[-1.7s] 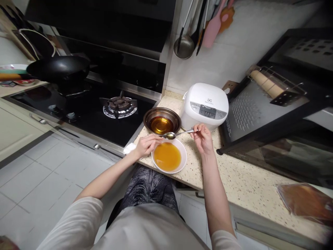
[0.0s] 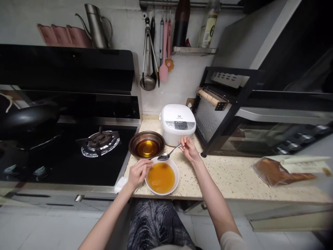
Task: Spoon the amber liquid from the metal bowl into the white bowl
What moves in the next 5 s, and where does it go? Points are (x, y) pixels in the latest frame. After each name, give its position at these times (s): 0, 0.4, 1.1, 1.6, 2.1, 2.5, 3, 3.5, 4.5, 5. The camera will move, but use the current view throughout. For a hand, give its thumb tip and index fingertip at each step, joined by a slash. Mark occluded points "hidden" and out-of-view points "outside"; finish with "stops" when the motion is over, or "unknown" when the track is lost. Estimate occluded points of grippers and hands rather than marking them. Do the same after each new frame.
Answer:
metal spoon: (170, 152) (165, 154) (157, 148) (158, 151) (160, 147) (163, 146) (168, 150) (167, 157) (169, 157) (164, 153)
right hand: (187, 138)/(186, 144) (180, 138)/(180, 143) (168, 142)/(167, 147) (167, 143)/(166, 147) (174, 139)/(174, 144) (180, 137)/(179, 143) (184, 137)/(184, 143) (180, 141)/(180, 147) (180, 141)/(179, 147) (167, 135)/(169, 141)

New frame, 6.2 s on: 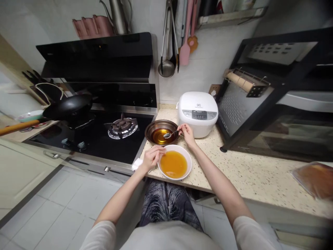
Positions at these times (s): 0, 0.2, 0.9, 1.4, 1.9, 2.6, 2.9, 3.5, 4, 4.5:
metal spoon: (172, 133) (173, 134) (172, 136) (171, 141) (174, 136) (182, 142) (184, 144) (176, 135) (173, 134) (173, 138)
right hand: (183, 125)/(180, 130) (181, 127)/(179, 132) (182, 129)/(180, 134) (184, 130)/(183, 135) (191, 125)/(190, 132) (197, 128)/(195, 134) (200, 131)/(195, 138) (193, 125)/(189, 131) (185, 130)/(181, 136) (184, 131)/(181, 136)

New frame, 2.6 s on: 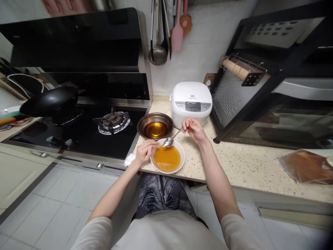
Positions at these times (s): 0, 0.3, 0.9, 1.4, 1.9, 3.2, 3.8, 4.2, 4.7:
metal spoon: (174, 136) (176, 138) (169, 128) (166, 128) (166, 131) (171, 131) (175, 138) (173, 133) (167, 129)
right hand: (190, 120)/(188, 127) (193, 124)/(188, 131) (186, 118)/(183, 124) (178, 123)/(174, 129) (177, 124)/(174, 129) (190, 117)/(189, 125) (192, 122)/(189, 129) (192, 117)/(189, 123) (179, 122)/(177, 128)

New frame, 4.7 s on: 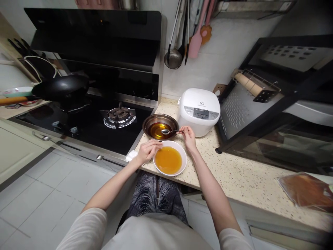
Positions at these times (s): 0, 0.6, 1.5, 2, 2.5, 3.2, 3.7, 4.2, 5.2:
metal spoon: (172, 131) (171, 133) (169, 135) (172, 130) (178, 132) (181, 143) (181, 144) (180, 133) (169, 134)
right hand: (186, 127)/(182, 131) (180, 129)/(179, 132) (181, 129)/(180, 134) (187, 127)/(186, 133) (201, 124)/(199, 133) (200, 131)/(197, 139) (200, 131)/(197, 139) (205, 123)/(201, 130) (181, 129)/(178, 135)

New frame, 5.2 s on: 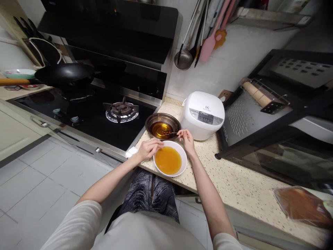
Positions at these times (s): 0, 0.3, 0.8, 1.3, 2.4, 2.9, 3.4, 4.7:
metal spoon: (171, 134) (170, 137) (174, 130) (183, 131) (183, 142) (183, 143) (185, 135) (171, 137)
right hand: (184, 131)/(180, 136) (185, 131)/(182, 137) (192, 130)/(189, 136) (210, 129)/(205, 137) (195, 136)/(193, 137) (196, 136)/(194, 138) (211, 129)/(207, 134) (184, 131)/(182, 137)

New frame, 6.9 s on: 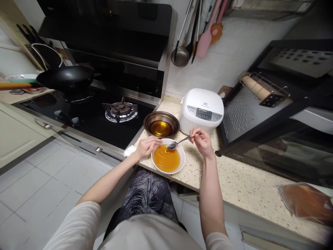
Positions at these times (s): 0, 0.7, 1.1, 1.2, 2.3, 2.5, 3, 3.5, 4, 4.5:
metal spoon: (179, 142) (177, 134) (174, 128) (174, 128) (170, 130) (171, 129) (178, 131) (180, 140) (182, 141) (180, 136)
right hand: (195, 135)/(192, 136) (199, 127)/(196, 131) (186, 128)/(183, 132) (184, 128)/(181, 132) (185, 128)/(183, 134) (188, 127)/(186, 134) (201, 126)/(198, 133) (203, 129)/(200, 137) (206, 132)/(202, 140) (204, 126)/(200, 134)

